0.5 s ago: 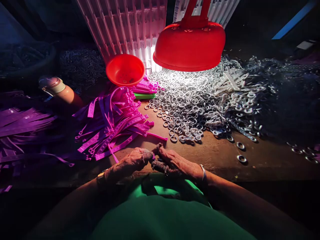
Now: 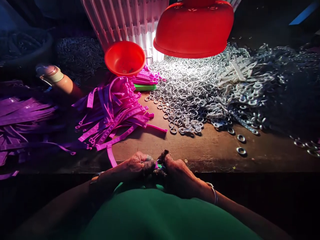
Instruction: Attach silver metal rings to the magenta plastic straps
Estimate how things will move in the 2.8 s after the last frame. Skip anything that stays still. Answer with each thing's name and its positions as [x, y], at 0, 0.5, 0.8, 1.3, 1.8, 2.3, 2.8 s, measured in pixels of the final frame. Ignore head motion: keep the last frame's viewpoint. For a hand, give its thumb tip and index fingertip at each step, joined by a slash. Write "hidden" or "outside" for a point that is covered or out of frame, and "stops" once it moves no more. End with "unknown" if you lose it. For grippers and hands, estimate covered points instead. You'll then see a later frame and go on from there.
magenta plastic strap: [114, 163] [114, 161] [115, 164] [115, 172] [113, 168] [104, 171] [142, 164]
silver metal ring piece: [160, 168] [158, 164] [160, 167] [160, 166] [151, 159] [163, 159] [174, 159]
left hand: [161, 164]/[152, 173] [156, 156]/[148, 164] [159, 162]/[149, 169] [156, 170]/[153, 180] [159, 169]/[155, 172] [167, 156]/[166, 160] unknown

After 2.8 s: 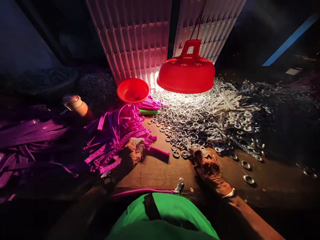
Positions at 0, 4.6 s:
right hand: [196, 158]/[191, 151] [160, 164]/[157, 158]

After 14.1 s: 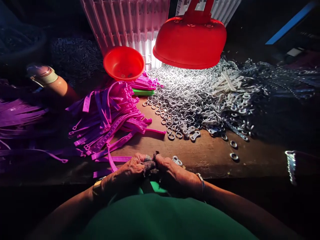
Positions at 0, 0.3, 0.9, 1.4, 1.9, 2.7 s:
magenta plastic strap: [113, 167] [113, 165] [143, 160] stops
silver metal ring piece: [154, 162] [153, 159] [174, 158] stops
magenta plastic strap: [146, 131] [146, 131] [146, 131] [138, 126] [137, 149] [139, 143]
left hand: [158, 167]/[153, 171] [159, 165]/[157, 169] [137, 137]/[138, 138] [134, 134]/[134, 129] [135, 148]/[135, 142] [146, 134]/[144, 137]
right hand: [155, 169]/[159, 168] [156, 168]/[157, 167] [197, 137]/[193, 131] [197, 137]/[193, 130] stops

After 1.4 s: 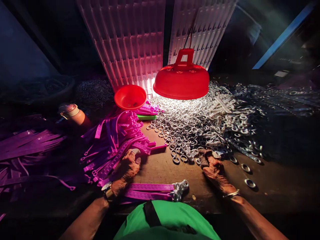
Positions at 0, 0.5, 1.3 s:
magenta plastic strap: [142, 151] [142, 175] [143, 169]
left hand: [139, 158]/[139, 153] [140, 173]/[140, 166] [150, 159]/[149, 161]

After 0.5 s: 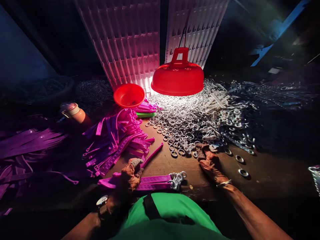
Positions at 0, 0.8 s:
magenta plastic strap: [142, 166] [143, 160]
left hand: [140, 167]/[140, 160] [149, 152]/[148, 155]

